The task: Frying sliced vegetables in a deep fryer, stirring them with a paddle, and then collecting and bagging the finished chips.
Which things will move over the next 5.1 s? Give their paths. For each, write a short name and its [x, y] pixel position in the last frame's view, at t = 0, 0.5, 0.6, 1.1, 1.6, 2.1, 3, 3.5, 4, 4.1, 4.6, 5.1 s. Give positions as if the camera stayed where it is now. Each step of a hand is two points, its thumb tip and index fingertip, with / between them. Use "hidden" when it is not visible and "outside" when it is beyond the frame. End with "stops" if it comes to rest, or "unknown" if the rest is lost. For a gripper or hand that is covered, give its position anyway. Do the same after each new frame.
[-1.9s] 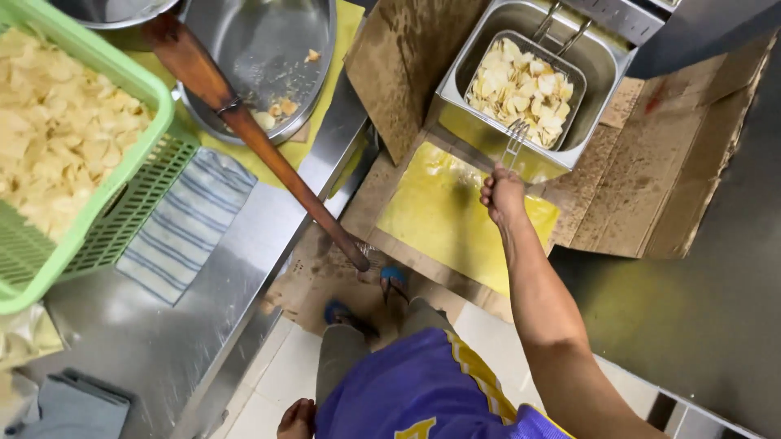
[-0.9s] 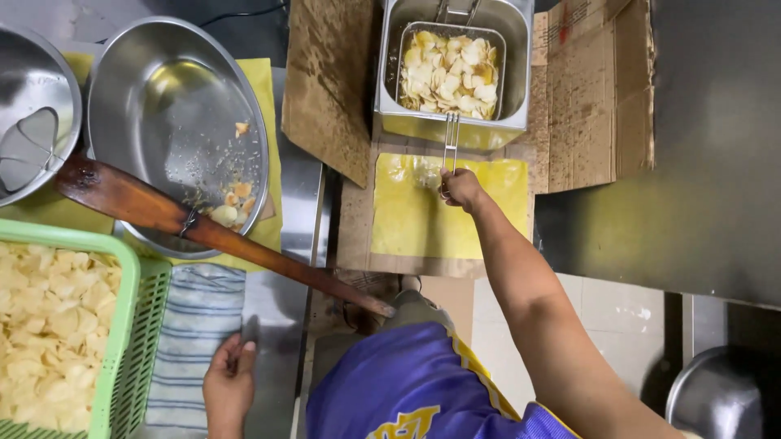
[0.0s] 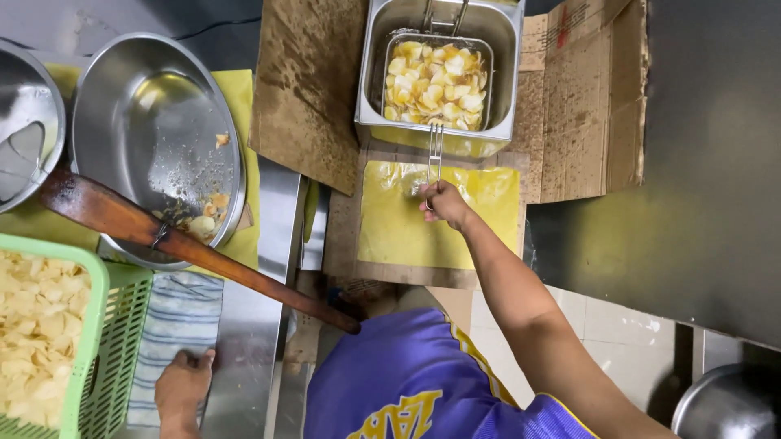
wire fryer basket of chips: [436, 85] [435, 90] [436, 87] [448, 64] [457, 39] [443, 46] [444, 53] stops
left hand: [209, 351]/[194, 368] [210, 348]/[199, 360] [212, 349]/[199, 361] [209, 361]/[202, 365] [207, 355]/[200, 358] [207, 352]/[201, 357] [203, 346]/[200, 369] [204, 344]/[204, 366] [197, 344]/[201, 371] [195, 345]/[199, 372] [193, 348]/[196, 377] [194, 352]/[198, 381]
right hand: [426, 196]/[423, 196] [429, 153]/[427, 169] [429, 147]/[428, 163] [444, 143]/[445, 160] [458, 106]/[463, 127] [438, 94]/[436, 113] [439, 340]/[446, 349] [426, 337]/[432, 344] [426, 343]/[430, 350] [427, 341]/[431, 348] [413, 310]/[416, 323] [270, 322]/[255, 271]

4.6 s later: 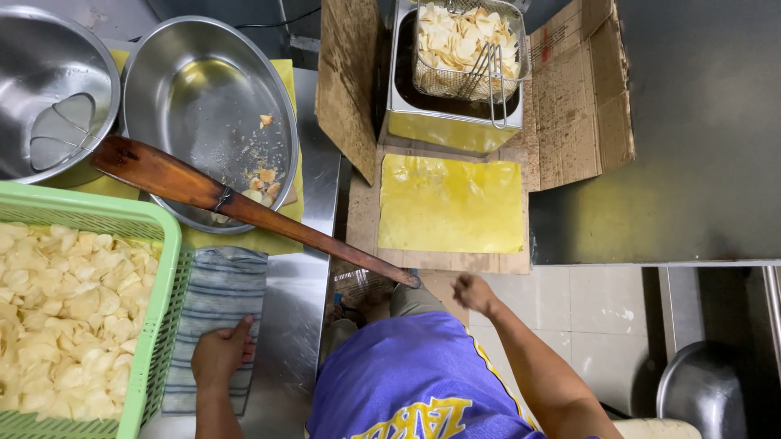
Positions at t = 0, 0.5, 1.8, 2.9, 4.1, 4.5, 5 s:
wire fryer basket of chips: [469, 51] [469, 51] [469, 51] [468, 26] [450, 25] [456, 33] [458, 31]
wooden paddle with attached mesh strainer: [223, 199] [224, 202] [622, 154] [586, 137] [557, 74] [533, 104] [588, 127]
left hand: [250, 317]/[252, 347] [250, 321]/[254, 352] [510, 131]/[500, 137] outside outside outside outside
right hand: [451, 278]/[454, 290] [348, 271]/[330, 224] [616, 268]/[613, 258] [642, 242]/[621, 224] [667, 94]/[630, 102] [633, 158]/[602, 146] [660, 220]/[633, 197]

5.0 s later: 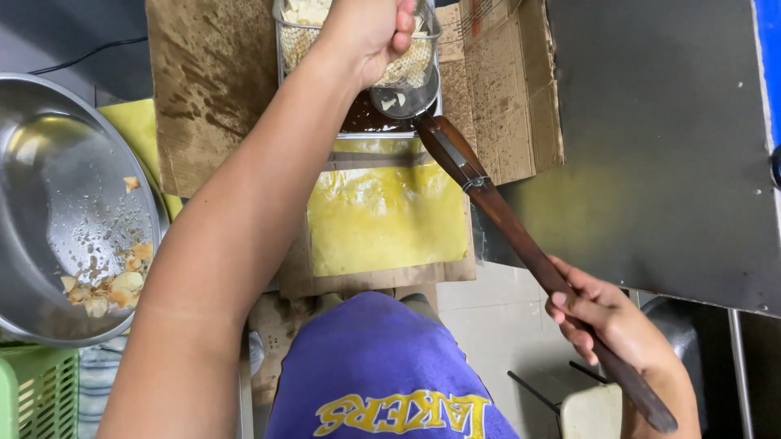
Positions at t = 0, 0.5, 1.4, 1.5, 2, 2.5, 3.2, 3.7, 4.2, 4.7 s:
wire fryer basket of chips: [348, 37] [354, 42] [356, 50] [357, 50] [355, 50] [358, 49] [350, 21] [356, 55] [344, 16] [345, 19]
wooden paddle with attached mesh strainer: [476, 184] [510, 190] [527, 171] [527, 164] [497, 161] [500, 179] [490, 185] [458, 194] [429, 177] [449, 183]
left hand: [386, 16]/outside [385, 66]/[386, 70] [371, 119]/[375, 110] [373, 122]/[377, 115] [376, 126]/[380, 121] [380, 119]/[385, 123] [367, 52]/[373, 67] [371, 128]/[376, 142] [359, 110]/[370, 123] [361, 108]/[362, 124]
right hand: [554, 298]/[534, 258] [582, 334]/[570, 284] [577, 343]/[580, 282] [570, 342]/[578, 281] [532, 329]/[545, 279] [520, 331]/[536, 283] [518, 326]/[529, 281] [492, 316]/[501, 275] [475, 296]/[472, 260] [484, 304]/[488, 273]

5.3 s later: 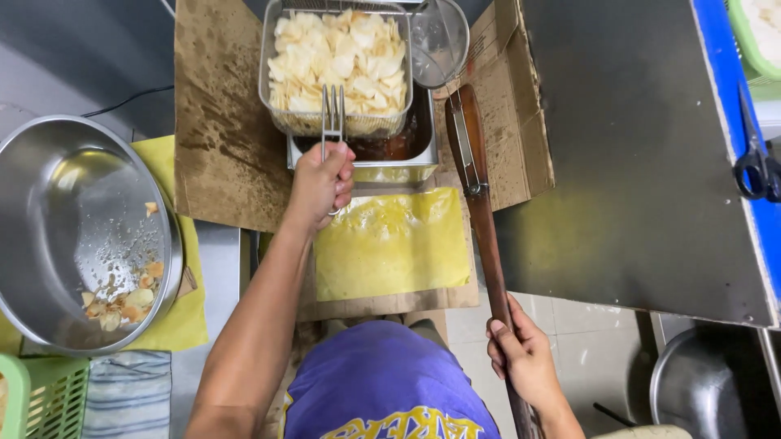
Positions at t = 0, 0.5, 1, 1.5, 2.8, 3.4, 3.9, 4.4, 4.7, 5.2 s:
wire fryer basket of chips: [338, 67] [357, 80] [353, 84] [348, 87] [348, 87] [362, 51] [374, 76] [374, 63] [370, 62] [369, 81]
wooden paddle with attached mesh strainer: [476, 188] [484, 178] [476, 171] [458, 173] [73, 302] stops
left hand: [345, 145]/[349, 156] [368, 131]/[370, 143] [373, 106]/[380, 104] [340, 179]/[355, 186] [152, 385]/[174, 389] [152, 382]/[177, 389] [149, 381]/[174, 391] stops
right hand: [496, 323]/[496, 289] [502, 325]/[506, 286] [500, 322]/[507, 282] [488, 309]/[483, 286] [329, 239]/[323, 243] [370, 84]/[364, 102] [394, 140]/[388, 170] [392, 140]/[384, 165] [397, 146]/[389, 175] [392, 148]/[385, 173]

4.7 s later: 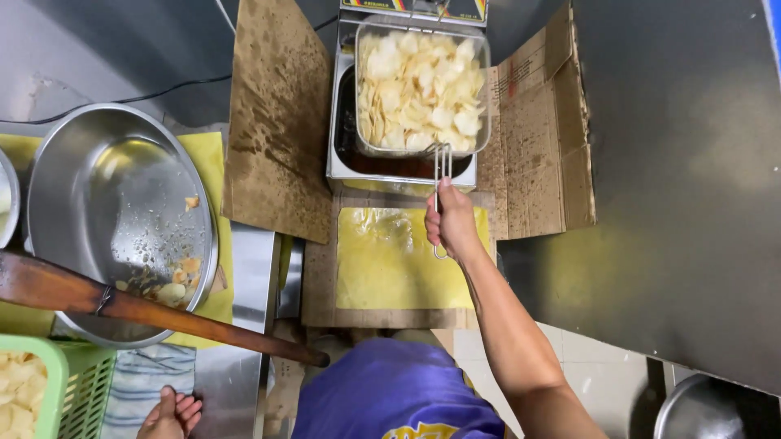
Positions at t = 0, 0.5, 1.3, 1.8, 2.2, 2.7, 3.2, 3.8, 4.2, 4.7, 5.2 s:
wire fryer basket of chips: [422, 88] [417, 106] [426, 84] [424, 85] [425, 97] [423, 103] [418, 91] [425, 102] [411, 134] [346, 72] [12, 88]
wooden paddle with attached mesh strainer: [104, 299] [104, 299] [104, 299] [104, 299] [104, 299] [104, 299] [104, 299] [104, 299] [94, 306] [71, 323] outside
left hand: [168, 382]/[187, 395] [168, 385]/[187, 398] [169, 381]/[187, 395] [169, 384]/[185, 396] [166, 384]/[182, 395] [168, 385]/[181, 397] [171, 386]/[182, 395] [183, 381]/[195, 381] [204, 336]/[202, 328] [203, 363]/[187, 349] [115, 430]/[96, 402]
right hand: [446, 179]/[434, 207] [438, 179]/[428, 203] [434, 188]/[428, 217] [435, 197]/[431, 221] [444, 192]/[438, 217] [450, 193]/[444, 216] [437, 199]/[432, 224] [424, 201]/[423, 223] [423, 209]/[427, 232] [360, 219]/[374, 241] [0, 263]/[39, 274]

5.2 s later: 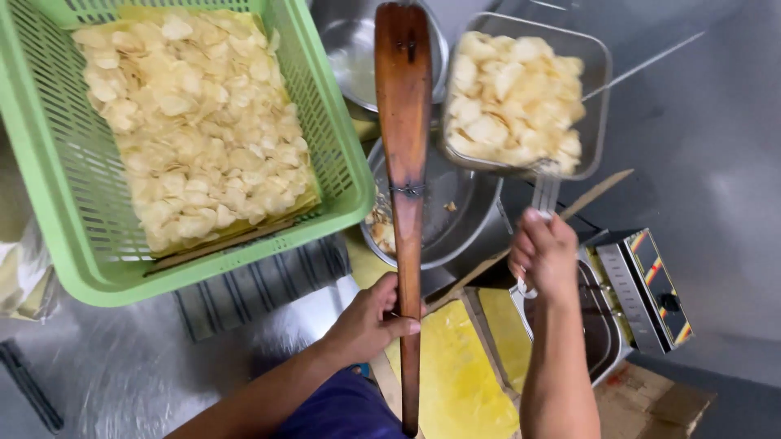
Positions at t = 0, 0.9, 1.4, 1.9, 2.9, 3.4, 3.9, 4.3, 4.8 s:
wire fryer basket of chips: [521, 100] [385, 56] [385, 56] hidden hidden hidden hidden hidden hidden
wooden paddle with attached mesh strainer: [406, 190] [455, 190] [596, 387] outside outside outside [645, 428] [618, 420] outside
left hand: [418, 325]/[419, 294] [439, 318]/[438, 295] [464, 397]/[468, 382] [313, 283]/[298, 280] [293, 283]/[281, 280] [360, 349]/[347, 347] [386, 358]/[375, 351] [391, 360]/[377, 352] [406, 336]/[397, 329]
right hand: [526, 211]/[537, 241] [470, 173]/[465, 188] [562, 413]/[561, 409] outside outside outside outside [608, 429]/[601, 433] outside

